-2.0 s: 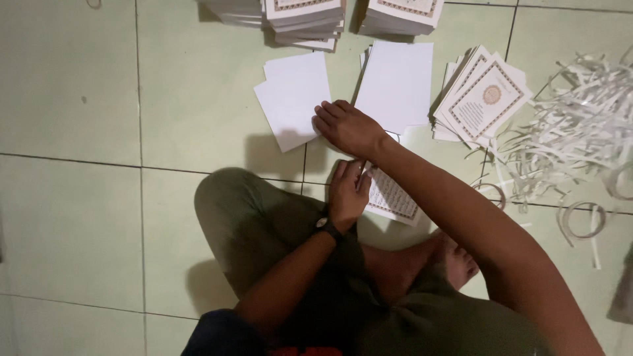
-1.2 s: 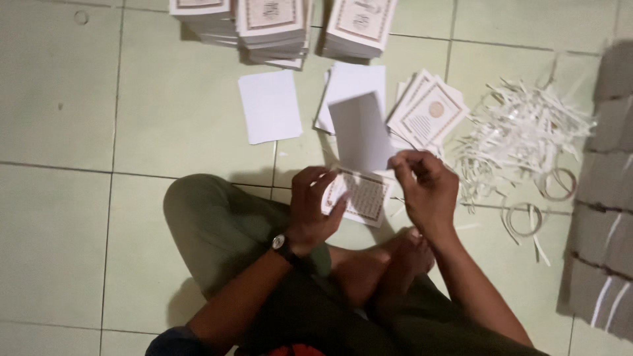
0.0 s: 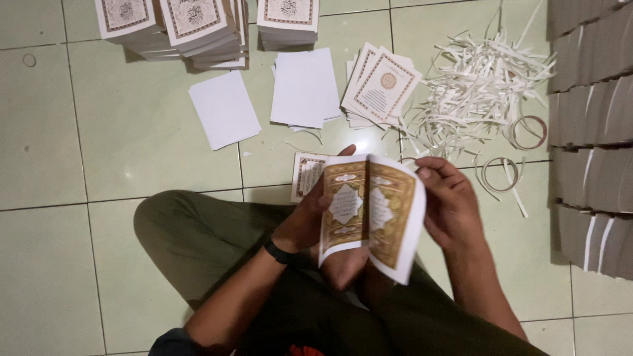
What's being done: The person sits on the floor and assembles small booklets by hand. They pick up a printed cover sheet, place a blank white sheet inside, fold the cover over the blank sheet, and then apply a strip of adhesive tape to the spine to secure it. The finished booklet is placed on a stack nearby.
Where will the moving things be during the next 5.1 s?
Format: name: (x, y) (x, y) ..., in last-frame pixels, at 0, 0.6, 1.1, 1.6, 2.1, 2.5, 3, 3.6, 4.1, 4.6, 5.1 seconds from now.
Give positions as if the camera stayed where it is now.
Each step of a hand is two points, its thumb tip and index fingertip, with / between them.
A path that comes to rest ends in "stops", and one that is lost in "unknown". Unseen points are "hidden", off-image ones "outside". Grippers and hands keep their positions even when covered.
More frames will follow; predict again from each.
folded white sheet with ornate gold inside: (371, 213) (369, 210) (366, 238) (363, 230) (365, 224) (366, 224) (332, 212) (354, 210) (371, 199) (345, 220) (338, 232)
left hand: (328, 200)/(355, 150) (304, 196)/(341, 147) (339, 218)/(352, 190) (327, 201)/(345, 185) (322, 208)/(344, 171) (322, 207)/(343, 173) (312, 187)/(313, 165) (325, 220)/(324, 182) (332, 193)/(346, 191) (336, 232)/(341, 217) (311, 224)/(317, 197)
right hand: (421, 172)/(418, 163) (436, 160)/(432, 150) (408, 188)/(407, 177) (406, 184)/(403, 177) (412, 177)/(409, 169) (412, 176)/(409, 169) (401, 191)/(395, 168) (379, 211)/(385, 162) (403, 188)/(435, 148) (374, 200)/(370, 177) (344, 211)/(335, 187)

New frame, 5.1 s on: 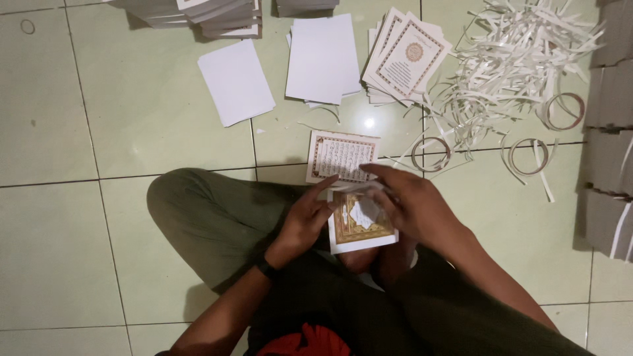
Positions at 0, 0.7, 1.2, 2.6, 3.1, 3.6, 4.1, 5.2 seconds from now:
folded white sheet with ornate gold inside: (361, 216) (340, 182) (342, 163) stops
left hand: (330, 206)/(336, 177) (317, 157)/(316, 154) (314, 147)/(308, 142) (312, 142)/(309, 134) stops
right hand: (370, 195)/(361, 168) (372, 168)/(381, 161) (374, 152)/(381, 145) (377, 150)/(381, 144) stops

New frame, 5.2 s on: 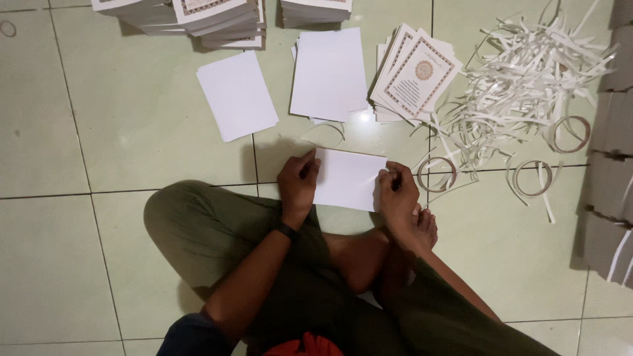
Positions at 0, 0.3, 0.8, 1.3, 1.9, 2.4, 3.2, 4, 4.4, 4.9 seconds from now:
folded white sheet with ornate gold inside: (348, 180) (348, 180) (343, 177) (346, 180) (373, 179) hidden hidden hidden hidden hidden
small booklet with patterned border: hidden hidden hidden (346, 181) (365, 171) (371, 220) (375, 227) (380, 217) (383, 210) (387, 208)
left hand: (317, 160)/(313, 150) (315, 161)/(308, 149) (341, 149)/(317, 144) (312, 151)/(306, 151) (369, 176)/(356, 154) (375, 208)/(363, 183) (378, 228)/(374, 197) (386, 223)/(374, 191) (385, 227)/(373, 190) (385, 240)/(379, 189)
right hand: (385, 171)/(388, 165) (385, 173)/(388, 165) (348, 149)/(381, 145) (393, 160)/(391, 158) (367, 191)/(395, 163) (387, 197)/(383, 192) (388, 216)/(391, 213) (398, 215)/(400, 216) (394, 214)/(397, 218) (397, 212)/(398, 222)

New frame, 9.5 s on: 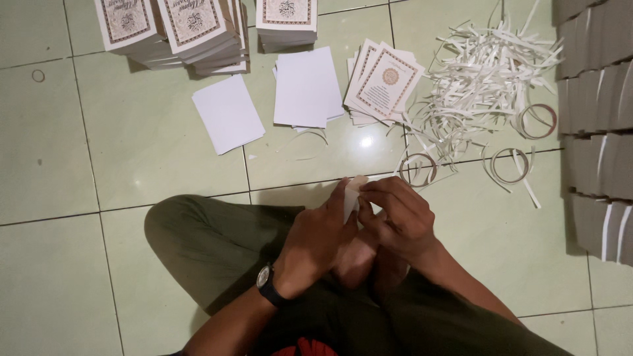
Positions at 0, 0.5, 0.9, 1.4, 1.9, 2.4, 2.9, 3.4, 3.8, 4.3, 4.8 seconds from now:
small booklet with patterned border: (352, 195) (352, 195) (350, 189) (342, 206) (329, 231) (322, 180) stops
printed cover sheet with round gold medallion: (387, 82) (387, 82) (387, 82) (387, 82) (387, 82) (387, 82) (387, 82) (387, 82) (387, 82) (390, 80) (410, 65)
long white tape backing strip: hidden hidden hidden hidden (399, 161) (391, 176) stops
left hand: (357, 216)/(345, 179) (360, 211)/(347, 176) (353, 212)/(351, 185) (350, 223)/(335, 185) (319, 208)/(314, 181) (307, 163)/(301, 154) (302, 142)/(307, 141) (345, 182)/(350, 181) (371, 115)/(376, 101) (365, 103)/(369, 99) (361, 114)/(361, 69)
right hand: (362, 198)/(363, 199) (365, 196)/(366, 195) (361, 195)/(362, 195) (365, 212)/(357, 214) (433, 168)/(432, 169) (499, 153)/(497, 163) (411, 217)/(410, 217) (382, 222)/(382, 215) (416, 121)/(418, 110) (409, 86)/(429, 82) (426, 78)/(453, 62)

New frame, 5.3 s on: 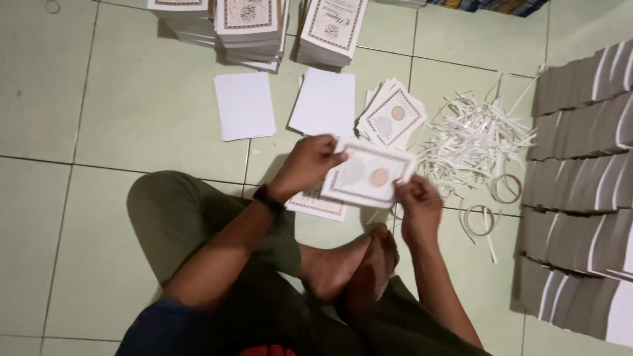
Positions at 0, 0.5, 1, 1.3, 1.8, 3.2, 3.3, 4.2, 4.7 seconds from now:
printed cover sheet with round gold medallion: (367, 173) (317, 236) (321, 235) (323, 217) (332, 212) (328, 206) (328, 204) (327, 198) (328, 197)
thin curled paper scrap: (315, 167) (315, 167) (342, 151) (352, 146) stops
left hand: (346, 155)/(334, 156) (302, 158)/(316, 151) (333, 143)/(329, 148) (321, 139)/(317, 141) (298, 172)/(298, 174) (299, 190)/(297, 184) (298, 186)/(297, 181) (298, 180)/(296, 174) (299, 179)/(298, 174)
right hand: (396, 181)/(407, 174) (343, 226)/(346, 235) (346, 230)/(351, 238) (347, 216)/(347, 218) (353, 212)/(351, 212) (359, 204)/(363, 194) (358, 202)/(363, 190) stops

